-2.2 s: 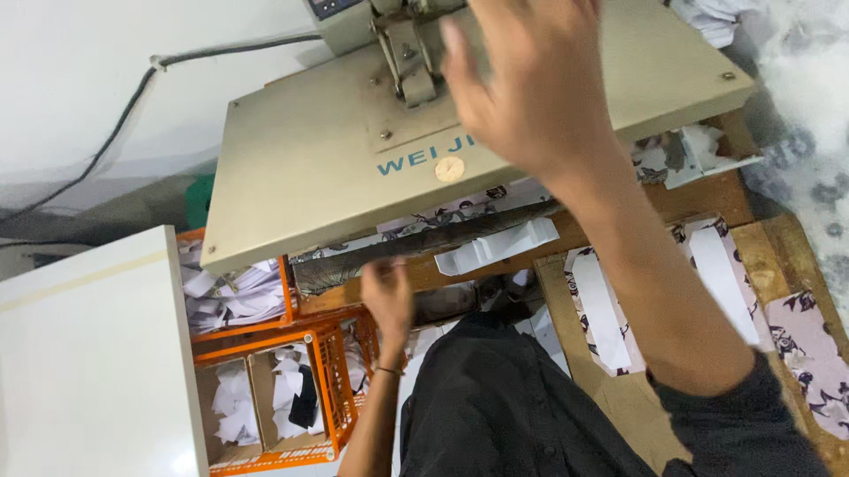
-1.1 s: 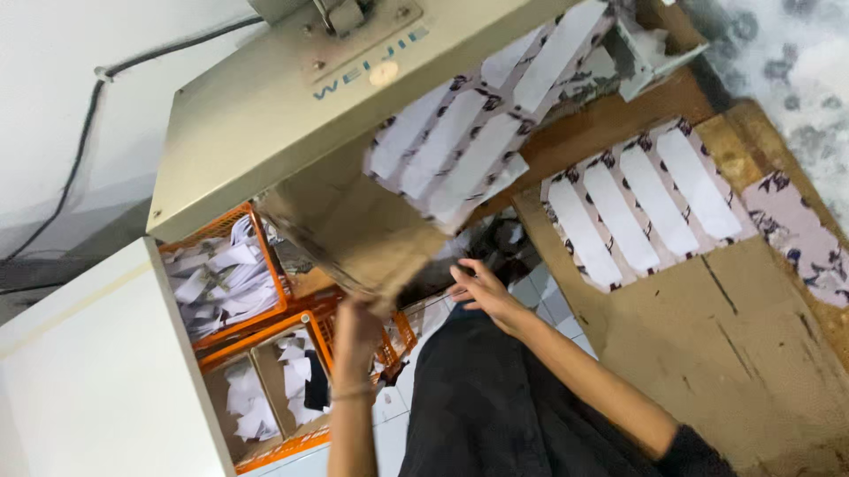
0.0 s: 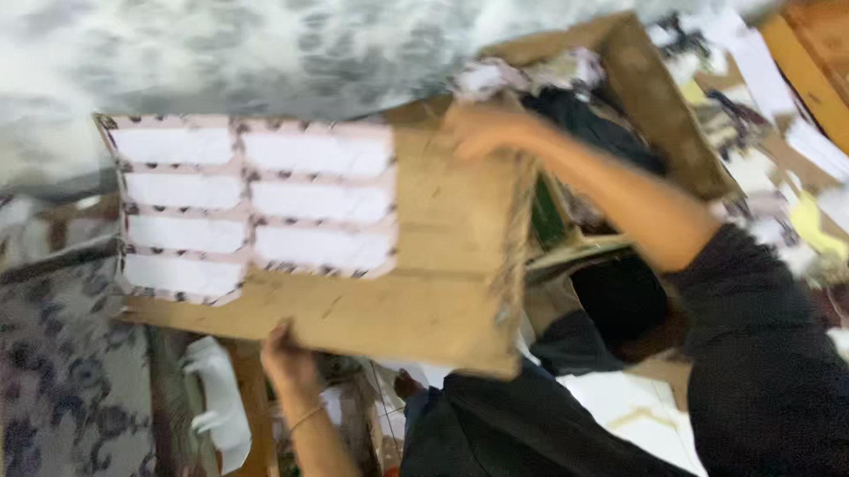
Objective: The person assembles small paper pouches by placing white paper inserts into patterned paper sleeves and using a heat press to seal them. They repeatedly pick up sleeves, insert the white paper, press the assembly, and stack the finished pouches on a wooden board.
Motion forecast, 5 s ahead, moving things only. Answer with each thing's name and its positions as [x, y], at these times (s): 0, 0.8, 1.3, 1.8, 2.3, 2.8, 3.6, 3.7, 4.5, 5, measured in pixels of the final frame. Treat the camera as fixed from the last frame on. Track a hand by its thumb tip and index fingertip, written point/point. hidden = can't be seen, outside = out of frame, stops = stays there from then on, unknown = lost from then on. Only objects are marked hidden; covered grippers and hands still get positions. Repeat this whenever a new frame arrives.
brown cardboard sheet: [325, 238] [632, 158] [657, 141] stops
pink patterned pouches with white inserts (bunch of three): [322, 248] [322, 248] [631, 166] [654, 140] [623, 128] [619, 128] [599, 109] [598, 111] [733, 175] [744, 300]
left hand: [285, 332]/[285, 319] [662, 209]/[666, 215] [692, 174]/[695, 194] [697, 138]/[668, 90] [617, 137]/[611, 99] [636, 138]/[619, 105] [606, 127]/[596, 95] [607, 127]/[596, 98] [757, 172]/[722, 162] [733, 251]/[717, 245]
right hand: [459, 163]/[465, 144] [726, 63]/[733, 36] [695, 138]/[719, 129] [722, 115]/[724, 108] [690, 100]/[696, 93] [679, 102]/[683, 96] [664, 78]/[678, 74] [663, 77]/[677, 73] [816, 129]/[816, 128] [839, 318]/[839, 309]

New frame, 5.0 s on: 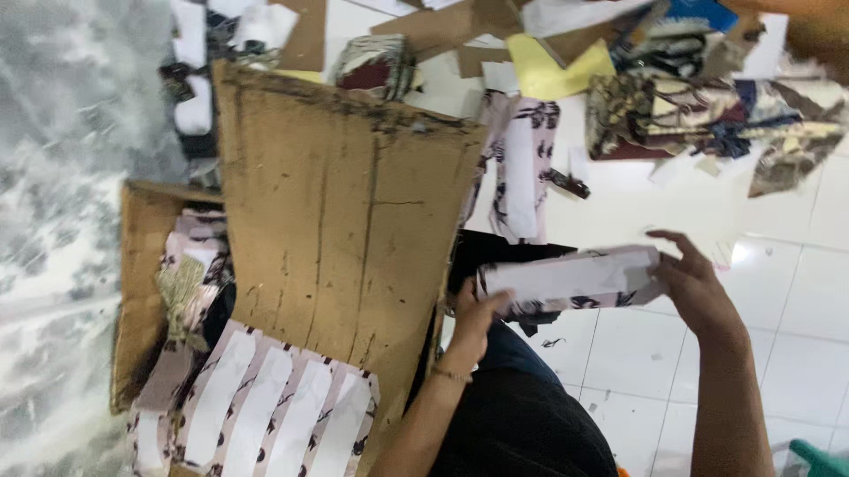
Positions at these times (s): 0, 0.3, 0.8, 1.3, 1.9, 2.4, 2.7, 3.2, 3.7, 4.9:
pink patterned pouches with white inserts (bunch of three): [570, 281] [552, 228] [536, 178] stops
pink patterned pouches with white inserts (bunch of four): [342, 424] [342, 424] [342, 424] [342, 424] [355, 429] [346, 450] [318, 424] [315, 411] [317, 409] [277, 411]
left hand: [511, 294]/[496, 278] [532, 177]/[516, 167] [562, 280]/[554, 262] outside outside [356, 462]/[303, 450] [320, 460]/[266, 455] [314, 447]/[259, 447] [312, 445]/[262, 433] [286, 422]/[230, 417]
right hand: [651, 272]/[644, 247] [598, 279]/[594, 271] [545, 247]/[558, 228] [369, 391]/[351, 361] [366, 380]/[368, 369] [333, 428]/[324, 417] [317, 373]/[318, 360] [306, 379]/[304, 359] [300, 374]/[310, 370] [301, 402]/[255, 388]

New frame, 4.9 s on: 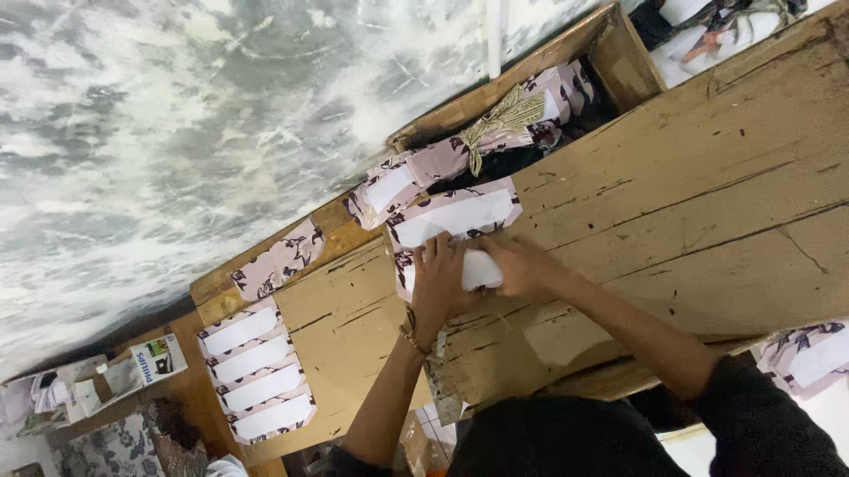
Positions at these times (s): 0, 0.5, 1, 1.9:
pink patterned pouches with white inserts (bunch of four): [462, 269] [445, 216] [472, 233] outside
left hand: [488, 291]/[458, 242] [442, 242]/[425, 193] [470, 280]/[424, 257] outside/[844, 319]
right hand: [502, 288]/[480, 241] [489, 228]/[468, 182] [488, 253]/[480, 228] [821, 428]/outside

